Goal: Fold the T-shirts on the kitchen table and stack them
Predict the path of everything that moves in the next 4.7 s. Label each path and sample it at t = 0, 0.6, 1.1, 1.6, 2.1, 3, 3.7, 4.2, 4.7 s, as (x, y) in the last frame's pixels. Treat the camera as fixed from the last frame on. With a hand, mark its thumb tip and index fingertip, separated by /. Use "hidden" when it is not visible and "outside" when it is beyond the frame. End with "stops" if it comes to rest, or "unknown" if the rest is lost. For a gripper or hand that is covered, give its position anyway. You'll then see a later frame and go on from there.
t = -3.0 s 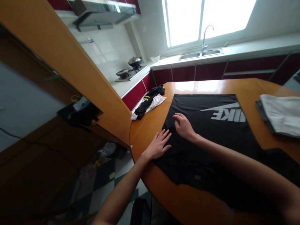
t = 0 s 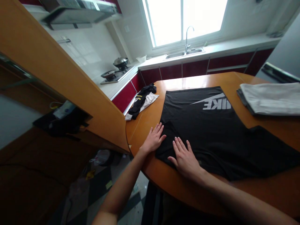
black Nike T-shirt: (202, 129) (203, 129) (202, 128) (202, 126) (200, 126) (194, 124) (200, 121) (199, 120) (204, 118)
left hand: (165, 135)/(164, 126) (170, 133)/(169, 124) (171, 131)/(173, 122) (170, 127)/(169, 118) (172, 131)/(172, 121) (198, 136)/(205, 124) (250, 182)/(270, 167) (251, 180)/(263, 163) (231, 127)/(230, 123)
right hand: (169, 156)/(172, 142) (169, 156)/(172, 141) (169, 155)/(172, 140) (168, 155)/(172, 140) (168, 153)/(172, 139) (295, 146)/outside (286, 142)/(289, 143) (286, 141)/(293, 144) (257, 136)/(252, 133)

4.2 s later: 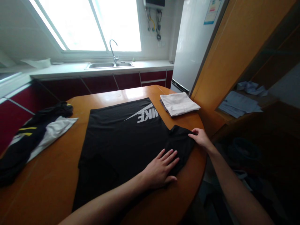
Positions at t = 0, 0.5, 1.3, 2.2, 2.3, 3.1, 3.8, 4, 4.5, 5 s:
left hand: (178, 182)/(181, 159) (157, 140)/(158, 134) (158, 146)/(162, 137) (158, 138)/(162, 134) (150, 130)/(158, 129) (114, 162)/(113, 151) (123, 159)/(123, 146) (147, 158)/(152, 147) (156, 154)/(158, 150) (156, 150)/(154, 151)
right hand: (188, 134)/(191, 134) (171, 143)/(169, 141) (167, 129)/(166, 130) (169, 125)/(168, 127) (170, 125)/(168, 125) (159, 141)/(160, 129) (173, 125)/(171, 119) (171, 133)/(165, 128) (171, 130)/(167, 130) (168, 129)/(168, 131)

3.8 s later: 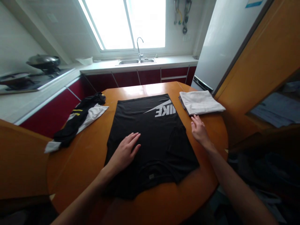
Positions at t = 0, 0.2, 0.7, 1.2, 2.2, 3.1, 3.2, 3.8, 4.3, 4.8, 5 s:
left hand: (140, 145)/(142, 135) (161, 149)/(167, 140) (170, 148)/(173, 145) (171, 144)/(168, 145) (181, 142)/(183, 131) (163, 125)/(166, 116) (151, 125)/(154, 117) (127, 150)/(125, 138) (128, 152)/(125, 140) (131, 154)/(127, 141) (125, 152)/(122, 139)
right hand: (191, 123)/(189, 117) (188, 131)/(182, 125) (187, 128)/(183, 127) (184, 127)/(184, 128) (185, 126)/(184, 125) (179, 131)/(178, 121) (173, 132)/(173, 122) (167, 137)/(171, 126) (167, 137)/(170, 126) (167, 140)/(171, 129) (171, 136)/(173, 126)

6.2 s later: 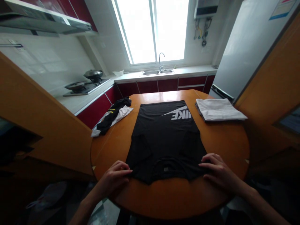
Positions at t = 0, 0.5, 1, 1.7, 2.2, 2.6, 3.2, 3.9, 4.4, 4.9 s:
black Nike T-shirt: (165, 136) (164, 137) (165, 140) (165, 138) (165, 131) (165, 130) (165, 126) stops
left hand: (127, 178)/(133, 173) (130, 175)/(134, 176) (128, 179)/(131, 183) (129, 157)/(130, 160) (139, 136)/(140, 138) (137, 137)/(138, 137) (140, 125)/(140, 125) (141, 127)/(141, 127) (129, 140)/(130, 140) (133, 143)/(131, 149)
right hand: (204, 174)/(200, 167) (205, 170)/(203, 171) (209, 174)/(207, 177) (205, 150)/(205, 153) (189, 130)/(190, 133) (192, 130)/(192, 131) (185, 118)/(186, 119) (185, 119)/(186, 120) (200, 130)/(200, 134) (198, 137)/(201, 141)

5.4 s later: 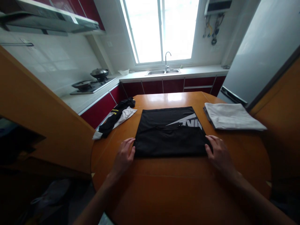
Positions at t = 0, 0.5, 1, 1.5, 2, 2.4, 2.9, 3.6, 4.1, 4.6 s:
black Nike T-shirt: (170, 133) (171, 133) (169, 133) (169, 136) (169, 149) stops
left hand: (135, 147)/(137, 140) (137, 148)/(137, 138) (133, 158)/(132, 157) (129, 163)/(129, 162) (122, 189)/(121, 186) (130, 150)/(128, 148) (135, 147)/(133, 149) (136, 146)/(136, 141) (146, 167)/(148, 153) (148, 160)/(150, 148)
right hand: (206, 145)/(204, 137) (200, 147)/(200, 137) (214, 156)/(215, 158) (216, 159)/(216, 161) (228, 181)/(226, 180) (205, 144)/(205, 144) (203, 141)/(203, 143) (203, 137)/(203, 135) (199, 160)/(199, 147) (197, 154)/(199, 143)

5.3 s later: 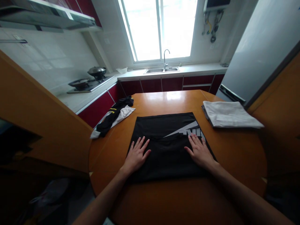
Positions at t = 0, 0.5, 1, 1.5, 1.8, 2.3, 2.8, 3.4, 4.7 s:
black Nike T-shirt: (167, 146) (168, 146) (168, 146) (168, 146) (167, 147) (167, 146) (168, 168) (170, 161) (168, 150)
left hand: (150, 150)/(150, 140) (148, 162)/(148, 149) (122, 182)/(127, 174) (121, 183)/(128, 179) (120, 180)/(129, 177) (119, 181)/(127, 179) (104, 208)/(111, 206) (114, 155)/(117, 152) (148, 141)/(150, 134)
right hand: (186, 147)/(188, 136) (193, 155)/(194, 144) (210, 170)/(204, 160) (217, 173)/(211, 169) (221, 171)/(211, 168) (222, 169)/(213, 167) (242, 191)/(236, 189) (225, 144)/(224, 141) (189, 134)/(188, 127)

